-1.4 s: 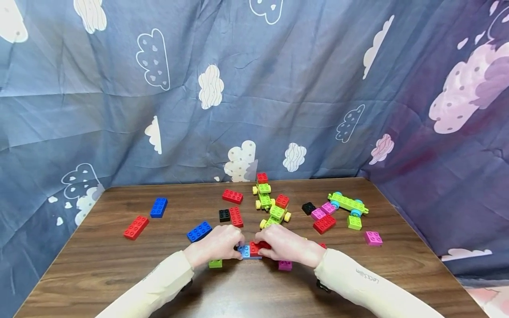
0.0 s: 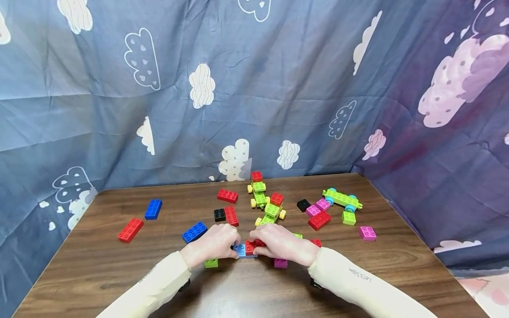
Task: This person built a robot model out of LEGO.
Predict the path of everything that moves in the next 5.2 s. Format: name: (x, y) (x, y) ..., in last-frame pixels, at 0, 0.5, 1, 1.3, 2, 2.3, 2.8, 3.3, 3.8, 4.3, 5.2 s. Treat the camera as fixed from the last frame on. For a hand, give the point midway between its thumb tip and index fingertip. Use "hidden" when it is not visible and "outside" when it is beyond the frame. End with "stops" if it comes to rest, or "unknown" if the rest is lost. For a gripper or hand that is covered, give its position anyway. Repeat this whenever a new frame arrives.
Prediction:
red long brick: (130, 230) (130, 230) (130, 230) (130, 230) (130, 229) (131, 229) (145, 216) (184, 215) (216, 230) (227, 240) (232, 244)
left hand: (247, 254) (246, 252) (218, 219) (169, 206) (140, 229) (141, 228) (156, 217) (196, 215) (228, 230) (240, 239) (245, 245)

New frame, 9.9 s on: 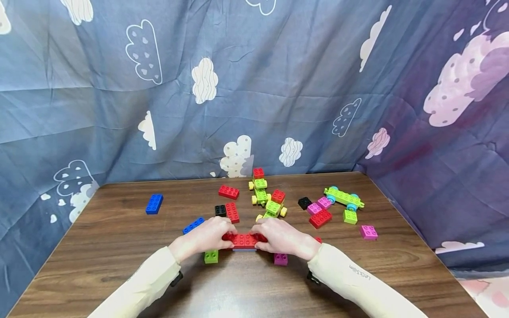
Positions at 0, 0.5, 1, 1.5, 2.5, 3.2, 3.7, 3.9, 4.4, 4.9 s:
light blue long brick: (244, 249) (244, 249) (243, 250) (245, 246) (275, 221) (284, 216) (281, 219) (282, 218) (287, 219) (288, 219)
red long brick: (257, 241) (256, 241) (256, 240) (257, 237) (288, 213) (296, 209) (292, 212) (294, 211) (299, 211) (299, 211)
red long brick: (233, 241) (232, 241) (232, 240) (233, 237) (264, 211) (272, 206) (268, 209) (271, 208) (276, 208) (276, 209)
left hand: (244, 241) (244, 241) (244, 241) (244, 236) (263, 199) (270, 178) (267, 179) (268, 179) (266, 179) (263, 180)
right hand: (261, 241) (258, 242) (258, 242) (260, 236) (291, 213) (299, 209) (295, 212) (297, 212) (302, 212) (303, 212)

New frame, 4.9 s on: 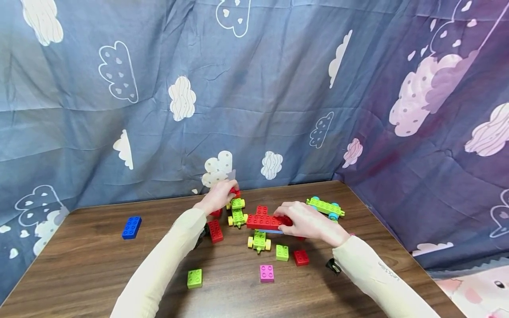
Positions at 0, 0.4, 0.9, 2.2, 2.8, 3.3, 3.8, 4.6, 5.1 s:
light blue long brick: (270, 231) (268, 229) (261, 223) (249, 209) stops
red long brick: (282, 223) (280, 221) (274, 215) (259, 203) (259, 201) stops
red long brick: (258, 222) (257, 220) (251, 213) (238, 199) stops
green yellow-wheeled car with red brick: (236, 207) (236, 207) (235, 210) (234, 218) stops
right hand: (285, 223) (283, 220) (277, 215) (264, 201) (263, 200) (265, 203) (271, 202) stops

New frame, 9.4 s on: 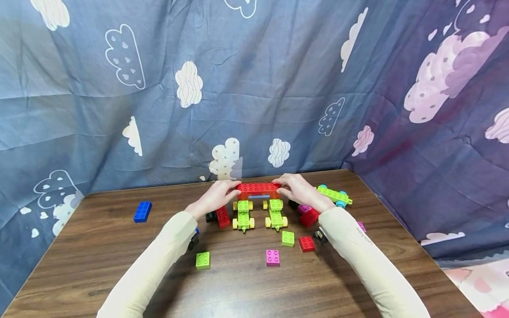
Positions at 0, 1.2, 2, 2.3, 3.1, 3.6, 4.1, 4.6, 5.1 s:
right hand: (282, 186) (282, 186) (282, 186) (282, 186) (282, 186) (284, 189) (288, 198) (297, 218) (310, 242)

